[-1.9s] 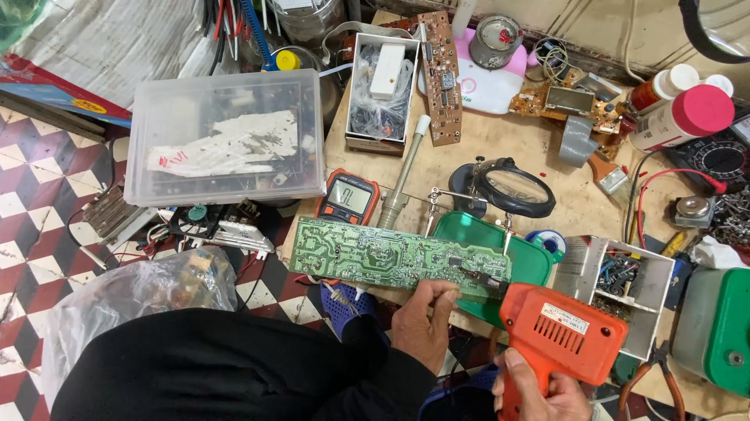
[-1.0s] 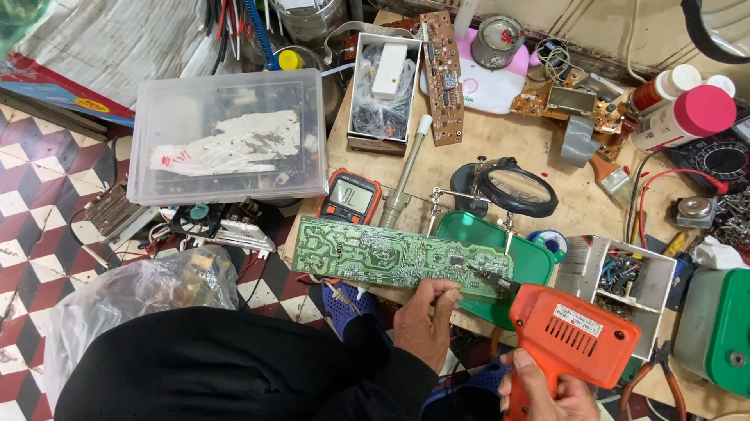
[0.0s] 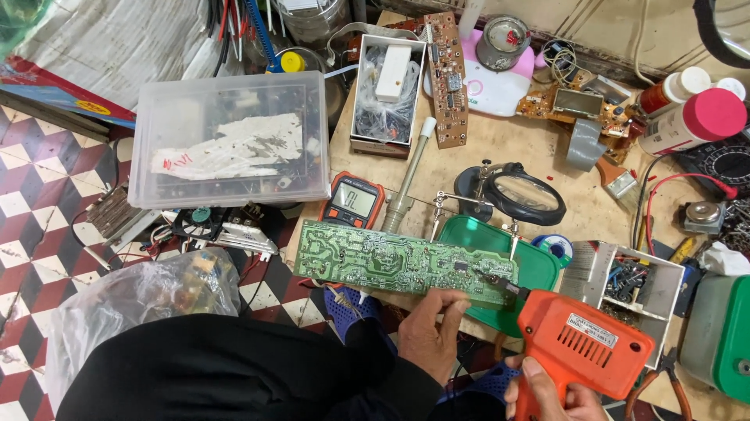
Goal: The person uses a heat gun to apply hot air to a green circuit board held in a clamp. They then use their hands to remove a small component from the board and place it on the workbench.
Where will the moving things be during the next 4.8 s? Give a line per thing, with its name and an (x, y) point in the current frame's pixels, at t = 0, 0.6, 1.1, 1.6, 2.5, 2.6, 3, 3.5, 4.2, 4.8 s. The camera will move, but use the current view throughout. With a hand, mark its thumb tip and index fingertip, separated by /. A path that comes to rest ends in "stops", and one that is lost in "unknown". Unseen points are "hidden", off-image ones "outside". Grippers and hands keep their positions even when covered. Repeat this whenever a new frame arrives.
orange soldering gun: (579, 345) (580, 343) (583, 348) (593, 368) (554, 349) (553, 349) (553, 348) (560, 349) stops
right hand: (529, 356)/(519, 358) (528, 353)/(511, 365) (530, 354)/(511, 365) (540, 369)/(535, 361) (507, 358)/(501, 360) (506, 355)/(502, 359) (506, 356)/(502, 358) (512, 357)/(510, 358) stops

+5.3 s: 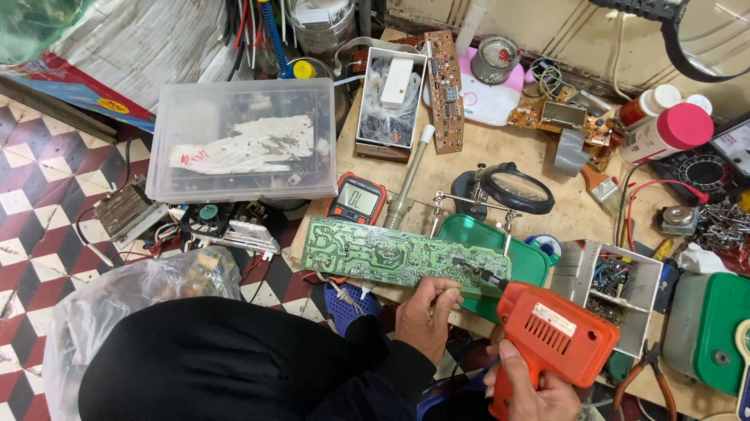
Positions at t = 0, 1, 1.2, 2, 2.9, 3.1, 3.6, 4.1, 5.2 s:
left hand: (452, 293)/(456, 290) (452, 292)/(456, 289) (453, 293)/(458, 290) (453, 294)/(458, 294) (451, 295)/(454, 298) (451, 296)/(454, 300) (451, 304)/(455, 302) (453, 301)/(456, 298) (461, 307)/(463, 303)
right hand: (508, 342)/(507, 339) (497, 341)/(494, 346) (499, 340)/(496, 345) (496, 341)/(491, 347) (509, 346)/(506, 348) (509, 346)/(512, 346) (513, 347)/(506, 350) (509, 344)/(496, 355) (511, 348)/(501, 355)

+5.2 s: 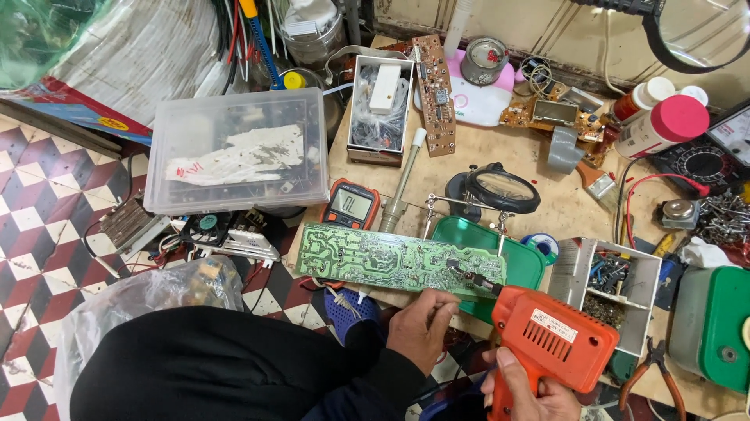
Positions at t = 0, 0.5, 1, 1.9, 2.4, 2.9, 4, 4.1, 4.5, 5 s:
left hand: (453, 308)/(455, 305) (451, 307)/(455, 305) (449, 305)/(453, 304) (448, 307)/(454, 306) (427, 300)/(438, 300) (436, 302)/(432, 301) (463, 307)/(459, 320) (459, 317)/(455, 328) (459, 324)/(447, 331) (452, 314)/(452, 310)

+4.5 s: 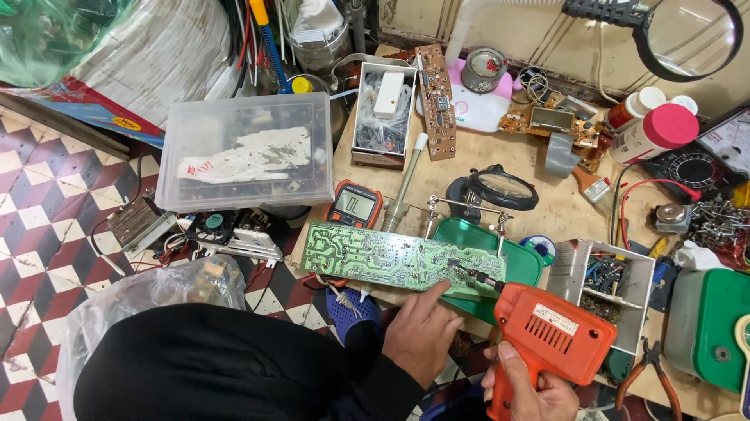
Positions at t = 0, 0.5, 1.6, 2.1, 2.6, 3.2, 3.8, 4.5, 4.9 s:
orange soldering gun: (550, 334) (541, 331) (535, 329) (535, 329) (604, 344) (660, 321) (635, 287) stops
left hand: (459, 320)/(447, 327) (453, 310)/(452, 307) (451, 303)/(450, 308) (451, 302)/(448, 309) (451, 303)/(448, 313) (451, 308)/(449, 316) (454, 315)/(451, 325) (444, 321)/(449, 315) (406, 306)/(418, 305)
right hand: (506, 342)/(498, 348) (500, 339)/(491, 349) (494, 339)/(494, 341) (494, 338)/(492, 343) (550, 347)/(528, 366) (640, 318)/(623, 315) (621, 296)/(621, 325) (448, 296)/(440, 292) (471, 297)/(464, 296)

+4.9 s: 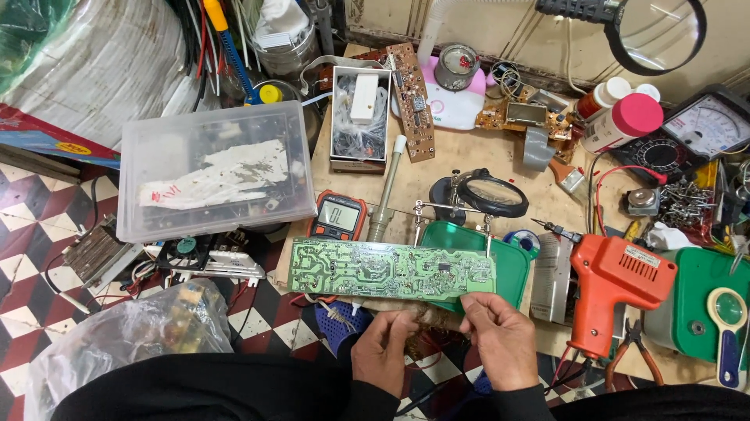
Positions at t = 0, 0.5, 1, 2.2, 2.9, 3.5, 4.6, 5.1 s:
left hand: (403, 318)/(414, 314) (394, 312)/(397, 312) (412, 310)/(406, 305) (454, 311)/(456, 293) (438, 281)/(420, 284) (426, 275)/(423, 282) (424, 273)/(423, 274) (427, 271)/(421, 262)
right hand: (466, 301)/(459, 299) (478, 293)/(473, 300) (453, 310)/(448, 312) (466, 319)/(459, 325) (508, 302)/(504, 306) (498, 305)/(491, 308) (503, 310)/(497, 313) (505, 306)/(501, 308)

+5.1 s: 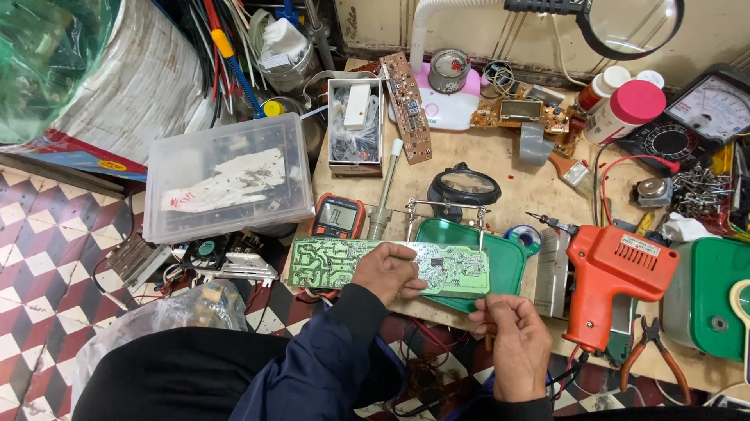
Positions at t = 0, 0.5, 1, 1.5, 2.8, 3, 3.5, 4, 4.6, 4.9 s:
left hand: (418, 266)/(413, 258) (422, 296)/(422, 295) (392, 239)/(398, 236) (425, 266)/(413, 254) (418, 269)/(422, 265) (415, 269)/(421, 266) (417, 270)/(420, 265) (414, 271)/(422, 268) (422, 281)/(420, 276) (431, 306)/(429, 311)
right hand: (493, 298)/(490, 300) (481, 292)/(478, 298) (464, 276)/(455, 282) (447, 287)/(451, 277) (447, 293)/(453, 310) (449, 289)/(455, 302) (453, 294)/(453, 300) (456, 294)/(455, 296) (453, 301)/(453, 308) (453, 310)/(452, 324)

